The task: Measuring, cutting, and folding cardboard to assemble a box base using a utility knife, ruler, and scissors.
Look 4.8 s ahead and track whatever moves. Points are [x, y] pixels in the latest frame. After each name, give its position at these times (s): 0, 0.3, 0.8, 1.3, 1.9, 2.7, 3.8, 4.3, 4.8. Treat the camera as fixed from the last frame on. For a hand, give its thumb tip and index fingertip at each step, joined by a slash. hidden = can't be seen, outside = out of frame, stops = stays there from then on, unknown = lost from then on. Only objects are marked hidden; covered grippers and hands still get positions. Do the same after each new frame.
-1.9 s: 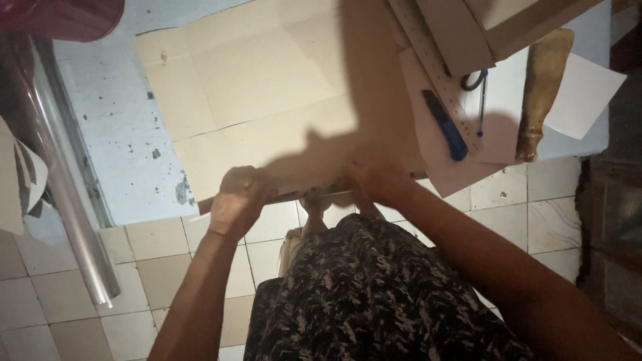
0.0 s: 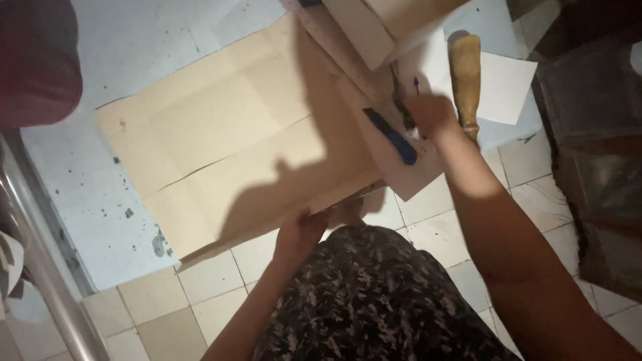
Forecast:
creased tan cardboard sheet (box base): [241, 145] [233, 142] [241, 148] [253, 160] [244, 155] [232, 140] [235, 173] [223, 201] [226, 187]
black-handled scissors: [403, 105] [406, 212] [370, 230] [383, 232] [367, 204] [267, 254] [323, 270] [379, 266] [389, 194]
left hand: [313, 205]/[322, 203] [318, 200]/[323, 201] [312, 218]/[314, 210] [329, 222]/[324, 228] [233, 252]/[235, 248] [244, 230]/[241, 232] [132, 269]/[145, 266] [87, 349]/[81, 314] [227, 287]/[242, 279]
right hand: [406, 98]/[410, 113] [409, 245]/[405, 248] [369, 243]/[370, 253] [375, 252]/[381, 258] [382, 247]/[376, 241] [278, 270]/[295, 285] [352, 286]/[359, 290] [421, 269]/[393, 267] [414, 189]/[388, 218]

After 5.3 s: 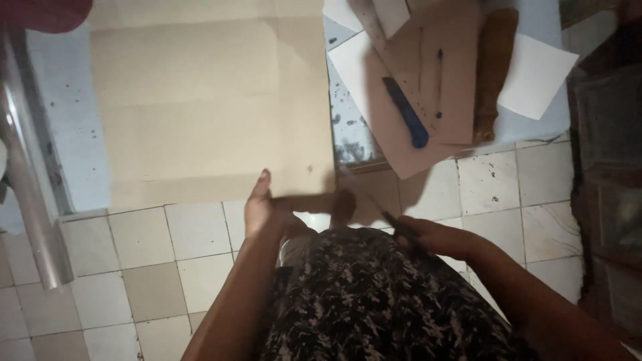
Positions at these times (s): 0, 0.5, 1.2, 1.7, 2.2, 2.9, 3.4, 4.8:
creased tan cardboard sheet (box base): [213, 100] [207, 102] [203, 139] [213, 132] [207, 111] [206, 75] [207, 76] [218, 77]
black-handled scissors: [394, 223] [355, 213] [329, 188] [330, 180] [329, 175] [294, 208] [237, 198] [237, 195]
left hand: [264, 168]/[267, 181] [279, 170]/[279, 188] [309, 165]/[308, 171] [309, 162]/[317, 179] [301, 160]/[300, 155] [207, 182]/[196, 184] [215, 187]/[202, 188] [204, 214]/[189, 192]
right hand: [392, 241]/[388, 232] [359, 256]/[364, 235] [318, 219]/[327, 216] [327, 210]/[327, 214] [330, 196]/[334, 206] [294, 236]/[304, 228] [247, 225]/[262, 233] [258, 221]/[262, 233]

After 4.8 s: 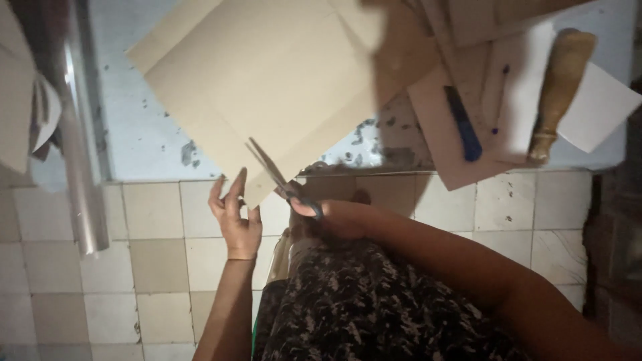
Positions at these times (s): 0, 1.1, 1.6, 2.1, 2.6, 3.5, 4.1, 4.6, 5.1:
creased tan cardboard sheet (box base): [281, 65] [274, 46] [275, 44] [277, 27] [277, 29] [272, 39] [272, 13] [287, 22] [289, 29]
black-handled scissors: [285, 187] [491, 112] stops
blue stapler: hidden hidden outside outside outside outside [387, 48] [290, 92] [279, 94]
left hand: [245, 201]/[236, 177] [257, 172]/[254, 153] [273, 178]/[265, 174] [267, 166]/[268, 163] [259, 167]/[270, 149] [268, 180]/[276, 163] [274, 150]/[258, 130] [291, 156]/[262, 109] [299, 171]/[271, 138]
right hand: [305, 216]/[304, 228] [296, 119]/[294, 106] [222, 111]/[218, 105] [302, 163]/[298, 147] [292, 120]/[304, 135] outside [393, 73]/[387, 40] [265, 109]/[275, 79] [250, 107]/[274, 105]

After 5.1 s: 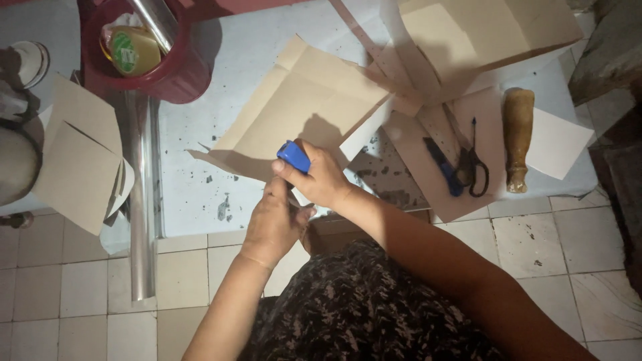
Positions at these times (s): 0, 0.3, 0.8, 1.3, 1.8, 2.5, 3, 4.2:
creased tan cardboard sheet (box base): [299, 115] [295, 113] [292, 111] [290, 110] [253, 157] [252, 155] [249, 155] [235, 151]
blue stapler: [294, 156] [291, 157] [289, 161] [281, 168] [385, 147] [395, 168] stops
left hand: [312, 213]/[290, 190] [312, 212]/[291, 191] [313, 203]/[286, 180] [304, 211]/[278, 187] [238, 247]/[223, 225] [290, 220]/[299, 207] [315, 211]/[316, 197] [307, 171]/[304, 153]
right hand: [275, 167]/[291, 165] [272, 166]/[291, 167] [270, 169]/[285, 168] [259, 178]/[275, 172] [372, 150]/[389, 148] [347, 182]/[354, 172] [330, 200]/[339, 195] [305, 180]/[297, 148]

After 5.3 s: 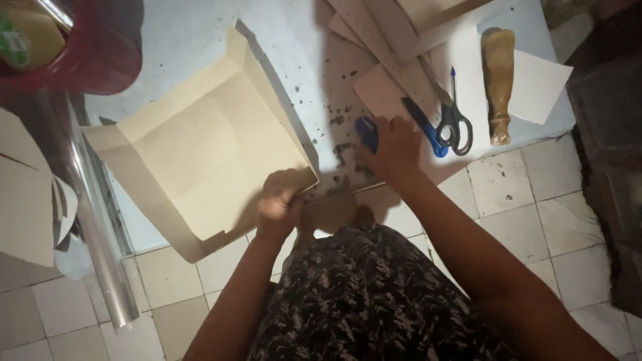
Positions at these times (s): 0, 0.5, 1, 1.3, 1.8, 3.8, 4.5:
creased tan cardboard sheet (box base): [206, 155] [203, 155] [200, 154] [198, 153] [198, 157] [277, 150] [249, 141]
blue stapler: [368, 134] [333, 155] [279, 179] [283, 186] [274, 184] [361, 180] [334, 208]
left hand: [302, 195]/[299, 197] [299, 192]/[293, 198] [295, 196]/[278, 177] [290, 197]/[282, 185] [305, 205]/[288, 177] [272, 251]/[278, 239] [287, 229]/[284, 228]
right hand: [362, 146]/[377, 123] [315, 175]/[321, 146] [267, 194]/[272, 166] [265, 199]/[275, 178] [247, 195]/[270, 173] [349, 157]/[340, 148] [313, 198]/[317, 198]

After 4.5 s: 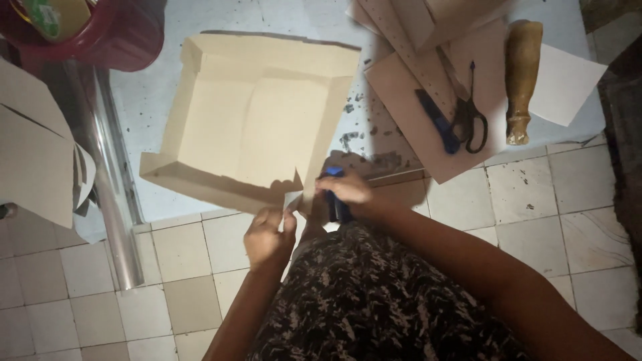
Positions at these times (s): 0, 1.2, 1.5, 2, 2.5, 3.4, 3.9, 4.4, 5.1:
creased tan cardboard sheet (box base): [256, 120] [252, 109] [253, 103] [253, 100] [252, 106] [230, 130] [220, 134] stops
blue stapler: [336, 196] [307, 159] [288, 162] [284, 156] [291, 169] [356, 138] [317, 182] [335, 158] [301, 163]
left hand: [287, 211]/[284, 210] [290, 206]/[281, 206] [288, 198]/[281, 203] [290, 192]/[282, 200] [282, 210]/[273, 209] [293, 192]/[295, 174] [306, 187]/[305, 175] [309, 184]/[309, 183] [311, 186]/[305, 178]
right hand: [316, 183]/[320, 184] [291, 154]/[286, 154] [267, 174]/[272, 170] [262, 163]/[274, 163] [272, 164]/[272, 166] [338, 151]/[346, 134] [319, 186]/[309, 169] [330, 134]/[327, 135] [274, 165]/[292, 151]

